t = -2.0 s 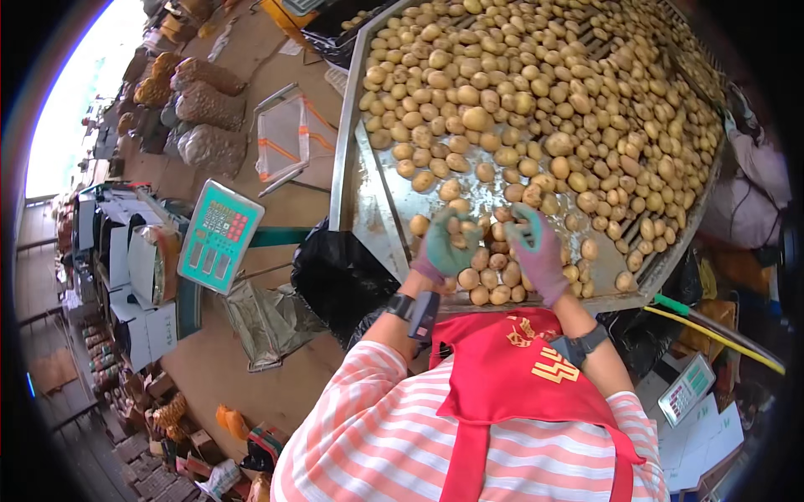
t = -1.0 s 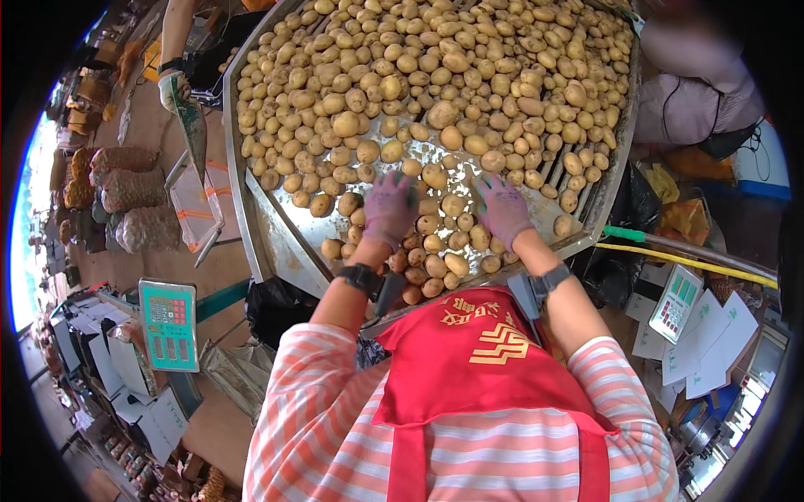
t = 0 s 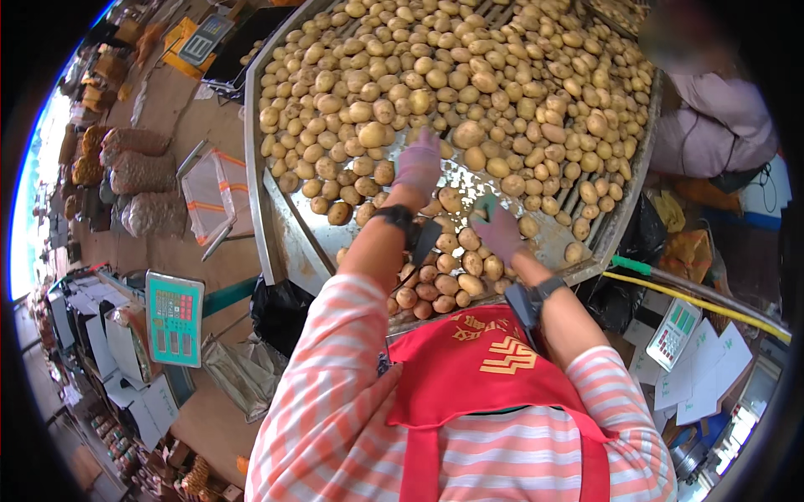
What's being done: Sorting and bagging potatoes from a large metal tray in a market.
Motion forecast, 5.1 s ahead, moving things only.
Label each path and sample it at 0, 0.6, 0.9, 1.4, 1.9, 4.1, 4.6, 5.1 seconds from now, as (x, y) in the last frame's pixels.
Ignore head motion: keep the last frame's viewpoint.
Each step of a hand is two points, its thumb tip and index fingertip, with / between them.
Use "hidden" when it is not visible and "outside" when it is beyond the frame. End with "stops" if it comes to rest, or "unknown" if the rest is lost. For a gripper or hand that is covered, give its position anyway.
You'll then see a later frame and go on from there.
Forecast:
handful of small potatoes: hidden (450, 233) (386, 252) (204, 182) hidden hidden hidden hidden
left hand: (437, 158)/(434, 141) (437, 222)/(456, 212) (372, 227)/(389, 223) (269, 178)/(264, 175) (405, 189)/(388, 159) (463, 263)/(467, 249) (467, 239)/(479, 214) (426, 245)/(444, 247)
right hand: (476, 220)/(481, 205) (454, 236)/(459, 208) (403, 277)/(401, 244) (492, 268)/(492, 252) (484, 280)/(486, 265) (561, 291)/(547, 289) (586, 397)/(582, 397) (486, 270)/(480, 249)

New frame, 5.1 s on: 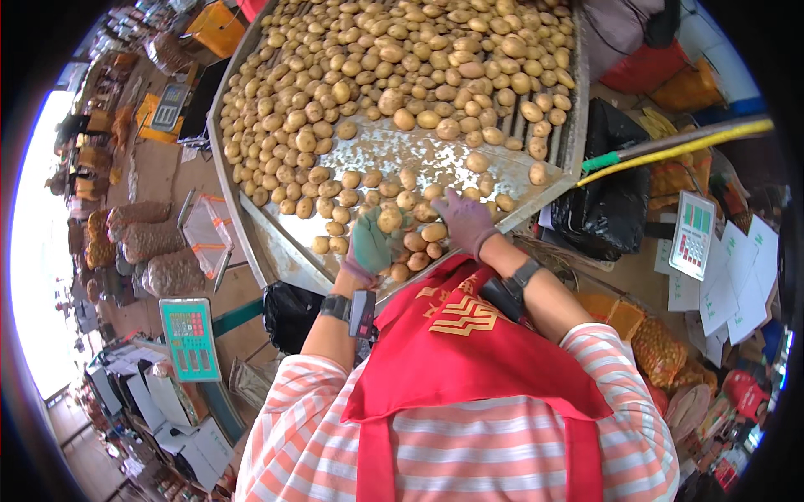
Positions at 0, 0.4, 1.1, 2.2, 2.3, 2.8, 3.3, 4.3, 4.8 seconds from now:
yellow potato: (389, 220) (456, 248) hidden hidden hidden hidden hidden hidden hidden
brownish potato: hidden hidden hidden hidden (399, 224) (338, 268) hidden hidden hidden
few yellow potatoes: hidden hidden hidden (444, 232) (444, 232) (443, 230) (433, 246) (450, 250) (494, 233)
left hand: (378, 211)/(397, 208) (438, 228)/(437, 209) (441, 224)/(439, 198) (383, 215)/(376, 214) (386, 216)/(391, 213) (323, 254)/(335, 245) (429, 262)/(430, 239) (440, 265)/(440, 239) (332, 229)/(316, 223)
right hand: (452, 220)/(439, 203) (448, 230)/(441, 223) (562, 193)/(549, 189) (548, 183)/(555, 179) (539, 190)/(552, 182) (444, 229)/(441, 209) (439, 252)/(431, 245) (447, 237)/(441, 242) (492, 216)/(481, 224)

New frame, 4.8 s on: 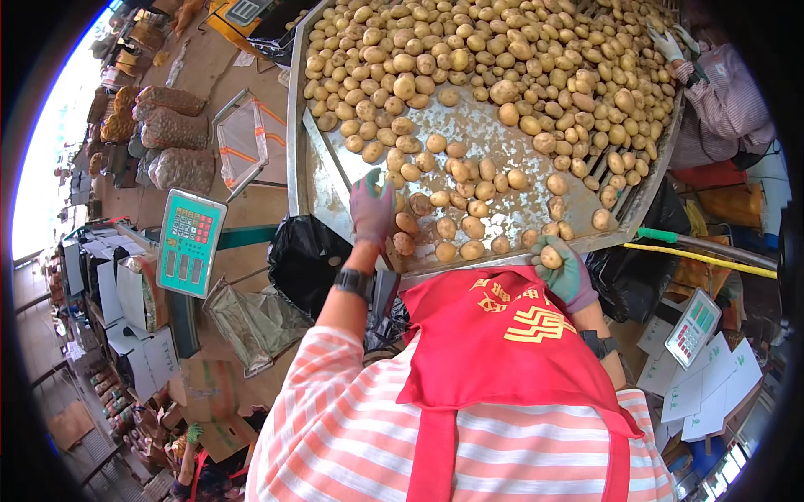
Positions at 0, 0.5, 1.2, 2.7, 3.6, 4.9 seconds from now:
few yellow potatoes: (550, 256) (588, 334) hidden hidden hidden hidden
left hand: (396, 184)/(382, 171) (439, 191)/(430, 181) (435, 196)/(439, 193) (451, 183)/(453, 177) (436, 191)/(435, 173) (270, 261)/(273, 253)
right hand: (556, 240)/(542, 243) (597, 328)/(593, 319) (614, 382)/(608, 379) (633, 278)/(621, 272) (506, 229)/(508, 212) (542, 209)/(533, 210)

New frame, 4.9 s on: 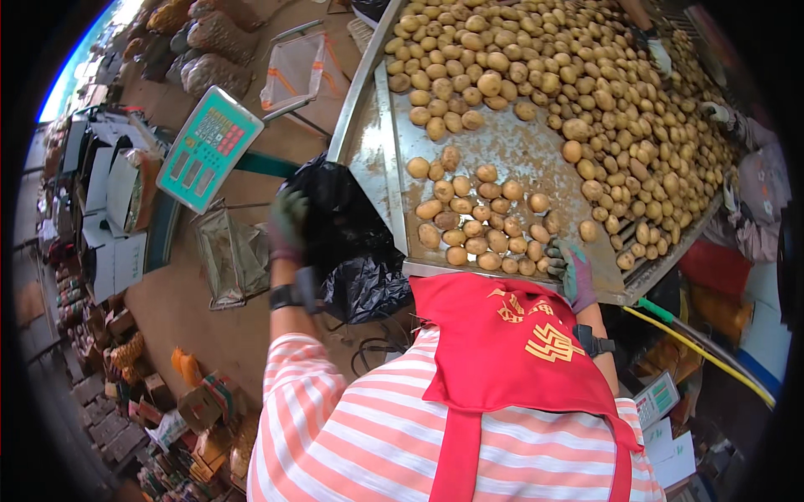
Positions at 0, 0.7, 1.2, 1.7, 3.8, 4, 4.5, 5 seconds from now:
handful of potatoes: hidden hidden hidden hidden (576, 298) (581, 310) (635, 339) (647, 335)
left hand: (284, 198)/(290, 190) (468, 141)/(460, 123) (480, 159)/(482, 137) (478, 151)/(462, 142) (541, 286)/(558, 252) (546, 300)/(564, 261) (531, 246)/(544, 233) (548, 256)/(563, 248)
right hand: (566, 245)/(556, 243) (566, 252)/(559, 246) (565, 251)/(557, 245) (568, 247)/(558, 241) (572, 280)/(559, 255) (565, 297)/(555, 273) (625, 352)/(618, 336) (590, 292)/(580, 271)

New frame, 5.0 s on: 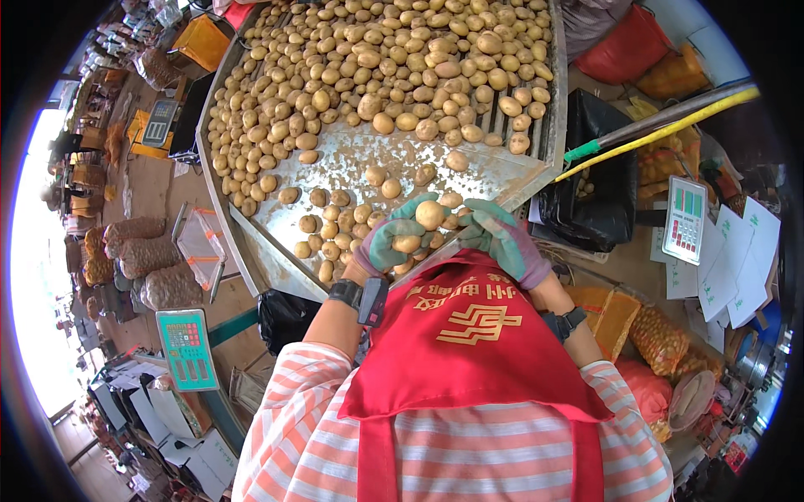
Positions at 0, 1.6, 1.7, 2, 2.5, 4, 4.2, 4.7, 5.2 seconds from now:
metal gate bar: (288, 259) (288, 259) (288, 259) (288, 261) (266, 264) stops
brown blemished potato: hidden hidden hidden hidden hidden hidden (349, 188) (308, 323) hidden
left hand: (419, 227)/(435, 205) (370, 237)/(359, 224) (359, 237)/(343, 225) (318, 283)/(291, 283) (306, 254)/(294, 243) (341, 206)/(325, 193) (363, 198)/(346, 186) (291, 321)/(307, 315) (274, 341)/(273, 336)
right hand: (485, 214)/(468, 205) (621, 303)/(611, 300) (615, 292)/(605, 290) (509, 225)/(503, 215) (482, 207)/(478, 206) (533, 200)/(520, 200) (478, 209)/(467, 212) (475, 190)/(468, 193) (471, 188)/(467, 191)

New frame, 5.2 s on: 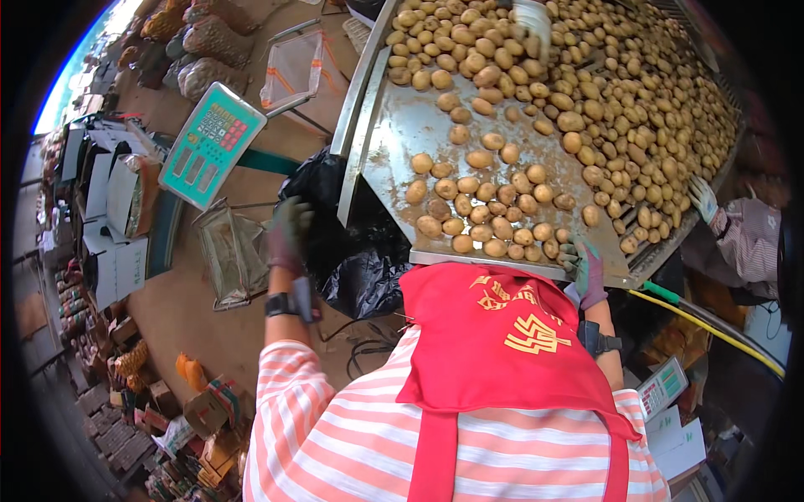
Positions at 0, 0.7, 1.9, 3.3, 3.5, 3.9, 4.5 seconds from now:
few brownish potatoes: hidden hidden hidden (444, 241) (437, 244) (244, 268) hidden
left hand: (301, 209)/(301, 203) (447, 223)/(429, 197) (489, 232)/(492, 190) (453, 230)/(457, 213) (430, 221)/(444, 209) (234, 255)/(247, 242) (432, 162)/(414, 136)
right hand: (578, 240)/(570, 238) (571, 237)/(559, 236) (499, 235)/(495, 200) (471, 185)/(478, 175) (454, 203)/(452, 197) (557, 183)/(553, 179) (551, 228)/(562, 203)

